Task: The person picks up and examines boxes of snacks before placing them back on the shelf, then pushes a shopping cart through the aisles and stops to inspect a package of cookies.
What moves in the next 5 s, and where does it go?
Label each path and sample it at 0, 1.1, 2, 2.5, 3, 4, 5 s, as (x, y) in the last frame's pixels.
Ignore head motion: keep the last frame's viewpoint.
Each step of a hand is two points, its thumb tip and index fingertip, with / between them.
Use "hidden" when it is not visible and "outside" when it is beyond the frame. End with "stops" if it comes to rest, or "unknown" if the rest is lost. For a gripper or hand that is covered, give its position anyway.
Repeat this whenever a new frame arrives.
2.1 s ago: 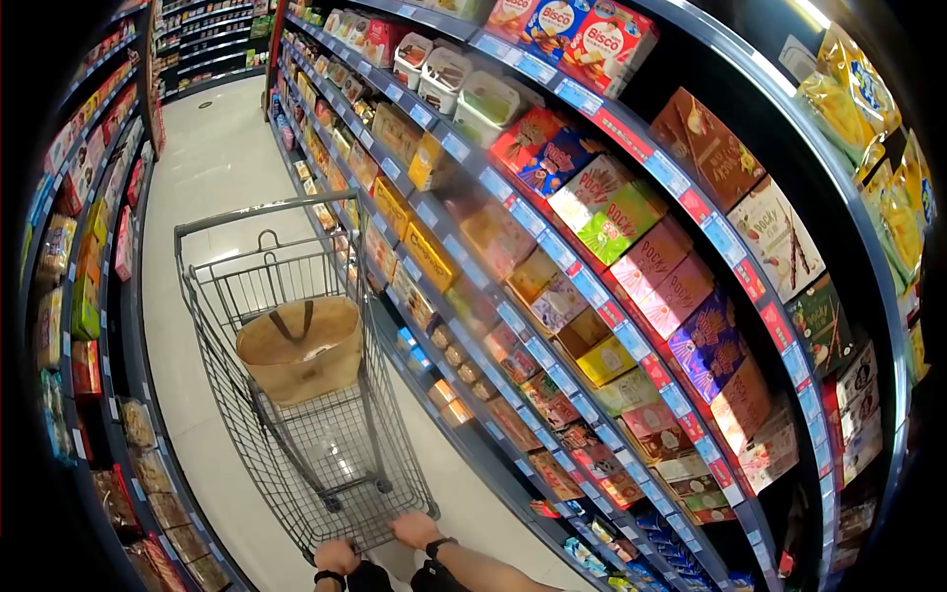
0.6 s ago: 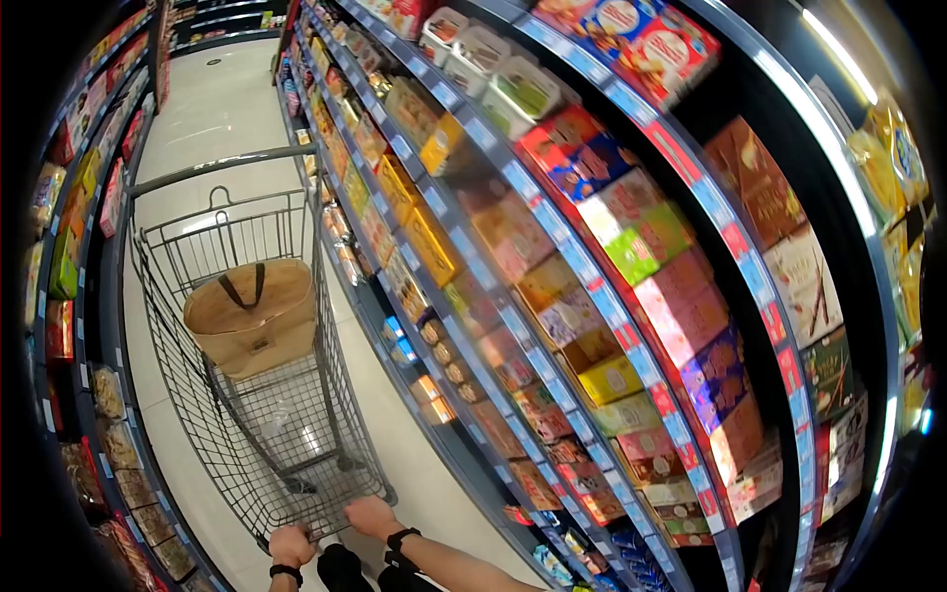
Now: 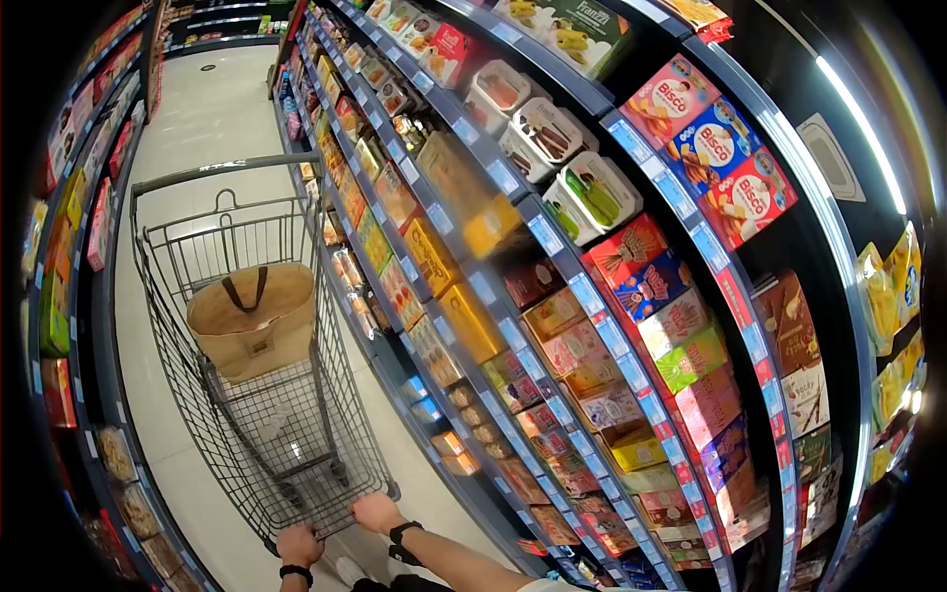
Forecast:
metal shopping cart: (266, 355) (254, 243) (251, 230) (252, 298) (267, 370) (448, 582) outside
left hand: (322, 542)/(312, 540) (258, 398)/(245, 405) (248, 391)/(237, 396) (286, 472)/(281, 469) (333, 559)/(321, 541) (274, 544)/(299, 530) outside
right hand: (359, 516)/(362, 512) (296, 382)/(298, 382) (288, 376)/(293, 379) (325, 455)/(330, 454) (377, 526)/(379, 527) outside outside

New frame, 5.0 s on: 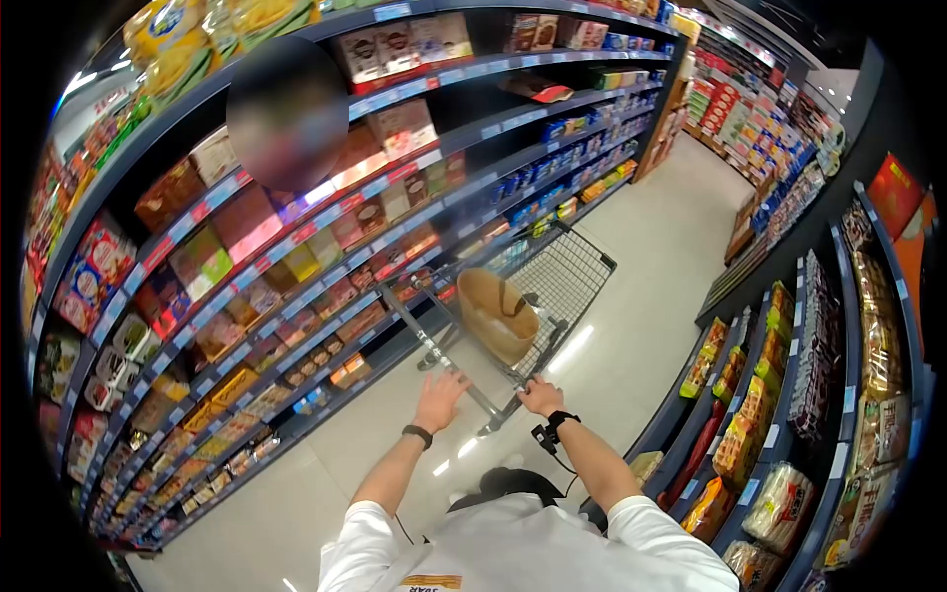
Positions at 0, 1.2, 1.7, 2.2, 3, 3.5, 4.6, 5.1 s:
metal shopping cart: (511, 315) (635, 227) (670, 205) (680, 176) (704, 148) (711, 135) (722, 122) (725, 121)
left hand: (460, 408)/(467, 383) (576, 261)/(570, 255) (620, 220)/(613, 217) (640, 189)/(636, 187) (683, 155)/(680, 155) (696, 141)/(695, 142) (717, 128)/(716, 128) (722, 125)/(721, 125)
right hand: (519, 393)/(527, 391) (635, 303)/(641, 305) (671, 257)/(673, 259) (689, 220)/(690, 222) (718, 181)/(719, 183) (727, 164)/(727, 166) (740, 143)/(740, 145) (742, 144)/(744, 145)

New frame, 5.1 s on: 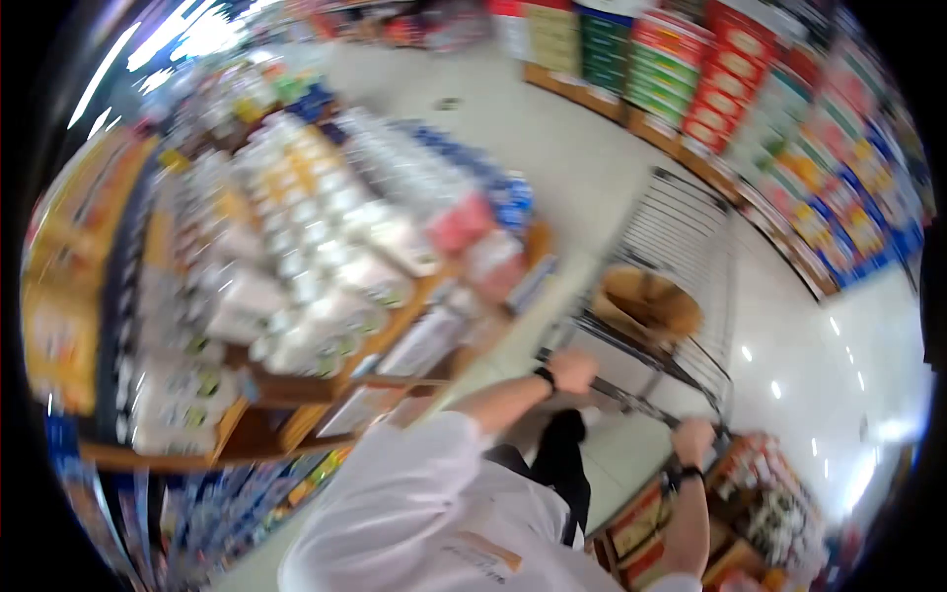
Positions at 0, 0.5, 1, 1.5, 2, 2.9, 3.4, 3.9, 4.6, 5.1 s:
metal shopping cart: (656, 293) (735, 276) (791, 296) (835, 317) (872, 336) (896, 421) (892, 458) (890, 461) (899, 426) (895, 374)
left hand: (582, 386)/(578, 379) (642, 326)/(638, 321) (716, 286)/(734, 284) (784, 272)/(785, 278) (841, 285)/(843, 295) (893, 357)/(891, 358) (901, 396)/(899, 397) (902, 400)/(901, 402) (896, 379)/(895, 379) (883, 325)/(887, 336)
right hand: (678, 434)/(685, 434) (713, 398)/(714, 400) (753, 383)/(753, 385) (800, 366)/(798, 369) (840, 367)/(838, 369) (882, 404)/(881, 406) (888, 426)/(886, 429) (889, 429)/(888, 432) (880, 424)/(878, 426) (866, 376)/(864, 381)

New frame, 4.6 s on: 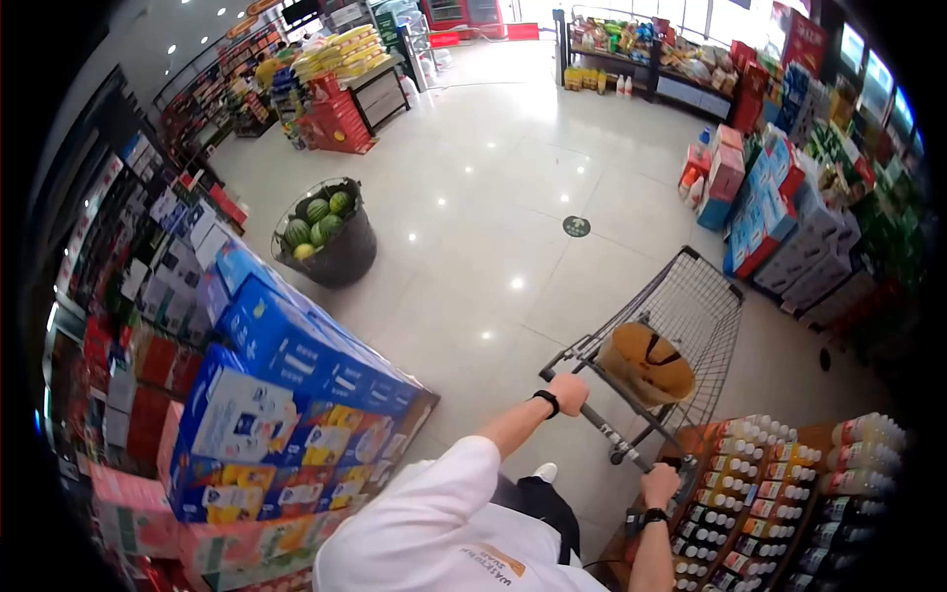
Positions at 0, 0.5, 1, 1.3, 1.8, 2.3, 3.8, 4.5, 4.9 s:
metal shopping cart: (658, 355) (574, 477) (495, 590) outside outside outside hidden hidden hidden
left hand: (571, 406)/(571, 403) (486, 531)/(504, 520) outside outside outside outside outside unknown
right hand: (651, 472)/(653, 471) (573, 579)/(579, 578) outside outside outside outside unknown

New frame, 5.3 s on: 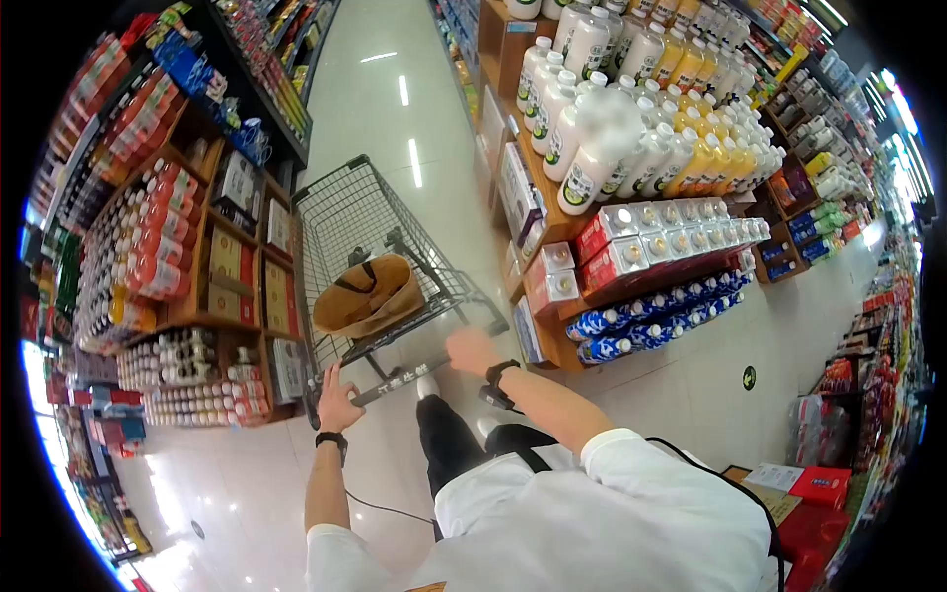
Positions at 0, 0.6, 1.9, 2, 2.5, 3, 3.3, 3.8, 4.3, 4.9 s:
metal shopping cart: (373, 277) (419, 420) (638, 514) (658, 508) (725, 464) (759, 428) (773, 418) (790, 408) (788, 408) (746, 428)
left hand: (358, 409)/(355, 400) (451, 521)/(446, 516) (676, 534)/(671, 537) (693, 525)/(688, 529) (745, 480)/(742, 483) (773, 447)/(769, 449) (783, 436)/(781, 438) (796, 427)/(795, 428) (794, 429)/(792, 430) (762, 451)/(760, 451)
right hand: (456, 358)/(458, 352) (531, 450)/(533, 443) (687, 463)/(686, 463) (698, 457)/(697, 457) (750, 415)/(748, 415) (774, 386)/(772, 386) (784, 376)/(783, 377) (797, 370)/(796, 371) (796, 372)/(794, 371) (766, 386)/(765, 386)

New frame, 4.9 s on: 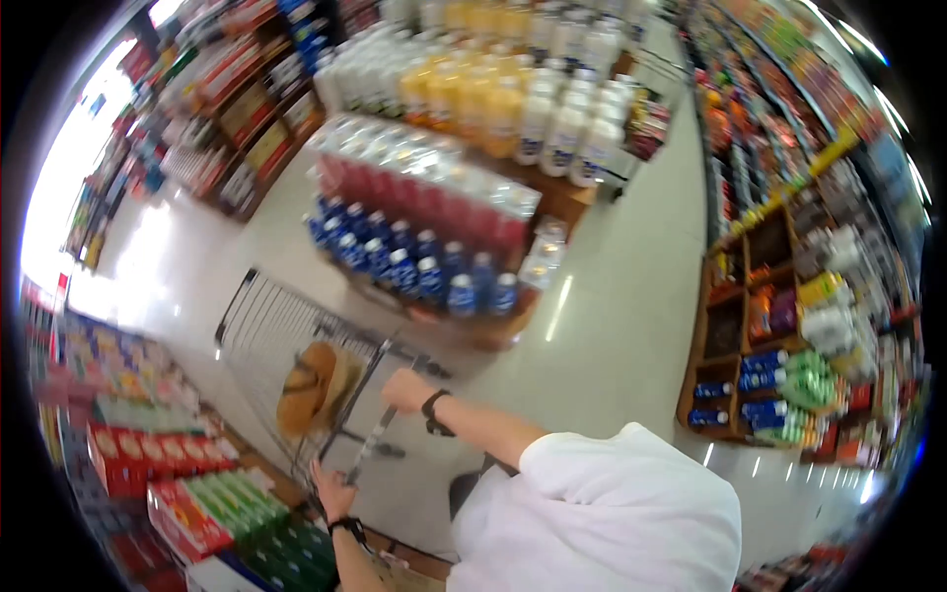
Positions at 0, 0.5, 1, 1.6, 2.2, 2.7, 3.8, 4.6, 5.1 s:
metal shopping cart: (308, 377) (224, 306) (205, 229) (224, 153) (275, 94) (323, 54) (410, 7) outside outside
left hand: (351, 487)/(344, 478) (241, 409)/(241, 402) (189, 315)/(191, 307) (191, 215)/(195, 211) (237, 138)/(238, 138) (284, 85)/(284, 86) (379, 24)/(379, 24) (419, 7)/(422, 6) (429, 3)/(431, 1)
right hand: (400, 400)/(400, 398) (291, 347)/(295, 345) (233, 272)/(235, 273) (230, 193)/(233, 196) (272, 129)/(274, 130) (323, 79)/(324, 80) (412, 25)/(413, 26) (437, 4)/outside (447, 12)/(454, 11)

